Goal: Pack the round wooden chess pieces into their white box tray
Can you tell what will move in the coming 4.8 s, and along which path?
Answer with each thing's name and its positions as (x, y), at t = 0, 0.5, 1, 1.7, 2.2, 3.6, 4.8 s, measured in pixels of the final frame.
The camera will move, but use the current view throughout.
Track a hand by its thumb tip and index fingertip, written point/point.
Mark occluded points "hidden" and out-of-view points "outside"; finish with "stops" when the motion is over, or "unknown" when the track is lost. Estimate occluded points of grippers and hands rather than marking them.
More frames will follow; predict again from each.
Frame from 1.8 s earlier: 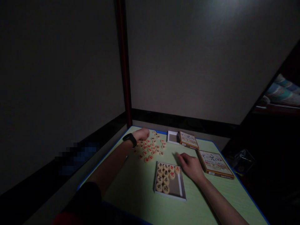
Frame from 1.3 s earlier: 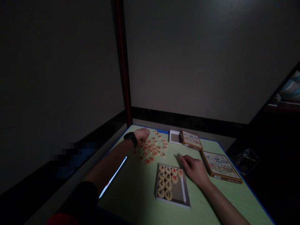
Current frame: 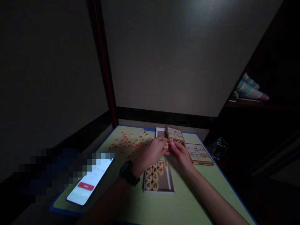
round wooden chess piece with red character: (166, 146) (168, 151) (167, 167) (165, 173) hidden (167, 171) hidden
round wooden chess piece with red character: hidden (160, 145) (159, 149) (160, 151) (160, 152) (166, 161) (166, 172)
left hand: (166, 146)/(168, 146) (161, 149)/(162, 143) (159, 152)/(161, 147) (160, 154)/(162, 150) (159, 155)/(163, 151) (170, 168)/(165, 165) (161, 156)/(162, 159)
right hand: (171, 143)/(166, 141) (167, 152)/(165, 148) (170, 171)/(167, 169) (170, 173)/(166, 173) (170, 172)/(166, 173) (165, 165)/(162, 167) (172, 172)/(169, 175)

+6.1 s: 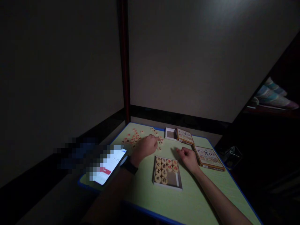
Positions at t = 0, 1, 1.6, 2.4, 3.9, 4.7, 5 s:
left hand: (154, 143)/(158, 144) (144, 155)/(145, 155) (140, 150)/(143, 149) (144, 148)/(146, 149) (151, 152)/(152, 151) (147, 151)/(143, 148) (154, 145)/(150, 147)

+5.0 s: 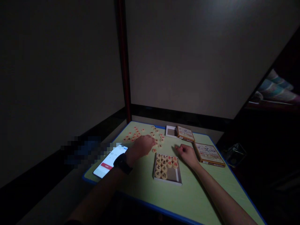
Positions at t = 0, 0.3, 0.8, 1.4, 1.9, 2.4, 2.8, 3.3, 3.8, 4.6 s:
left hand: (155, 142)/(151, 144) (158, 146)/(158, 146) (149, 146)/(153, 146) (153, 148)/(157, 146) (156, 149)/(160, 147) stops
right hand: (176, 146)/(182, 153) (177, 142)/(180, 149) (163, 142)/(158, 140) (162, 135)/(158, 134) (152, 128)/(152, 126) (147, 130)/(145, 131) (145, 130)/(143, 133) (140, 131)/(134, 132) (147, 128)/(142, 129) (157, 132)/(155, 134)

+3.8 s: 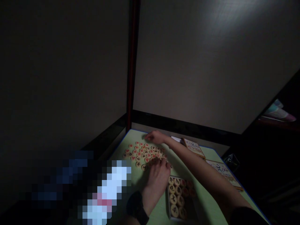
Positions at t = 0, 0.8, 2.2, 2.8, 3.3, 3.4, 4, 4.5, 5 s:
round wooden chess piece with red character: hidden hidden hidden (183, 163) (181, 168) (182, 168) (185, 169) (188, 173) (188, 182)
round wooden chess piece with red character: hidden hidden (170, 148) (187, 165) (187, 171) (187, 172) (188, 172) (189, 175) hidden
left hand: (163, 170)/(166, 164) (165, 170)/(167, 165) (166, 154)/(169, 149) (187, 165)/(184, 160) (186, 168)/(180, 165) (186, 169)/(181, 165) (189, 173)/(185, 167) (193, 179)/(189, 171) (191, 180)/(185, 172)
right hand: (150, 140)/(144, 140) (161, 145)/(159, 147) (170, 149)/(167, 147) (186, 168)/(183, 160) (189, 176)/(184, 166) (189, 176)/(184, 166) (184, 175)/(189, 173) (184, 177)/(189, 176) (189, 180)/(183, 172)

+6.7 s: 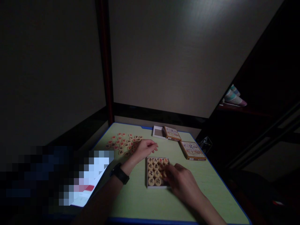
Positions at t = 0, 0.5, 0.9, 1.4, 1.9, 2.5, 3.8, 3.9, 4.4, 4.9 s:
left hand: (159, 145)/(158, 149) (158, 145)/(158, 149) (158, 146)/(158, 149) (121, 139)/(124, 141) (114, 144)/(119, 143) (131, 147)/(135, 145) (131, 144)/(133, 144) (132, 145)/(134, 143) (122, 138)/(123, 140) (112, 146)/(115, 142)
right hand: (169, 177)/(164, 171) (165, 177)/(161, 172) (168, 180)/(161, 172) (174, 150)/(173, 152) (171, 153)/(169, 157) stops

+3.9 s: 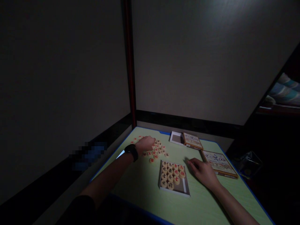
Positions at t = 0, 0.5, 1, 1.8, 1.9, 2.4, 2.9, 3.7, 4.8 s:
left hand: (150, 147)/(152, 146) (141, 139)/(142, 142) (134, 145)/(137, 143) (136, 139)/(138, 139) (138, 138)/(140, 137) (144, 137)/(147, 138) (148, 139)/(154, 138) (147, 141)/(153, 142) (182, 174)/(180, 176)
right hand: (188, 161)/(187, 165) (188, 161)/(187, 165) (188, 161)/(187, 165) (188, 162)/(188, 165) (188, 162)/(188, 165) (188, 161)/(188, 166) (187, 162)/(188, 167) (188, 162)/(188, 167) (169, 142)/(166, 143)

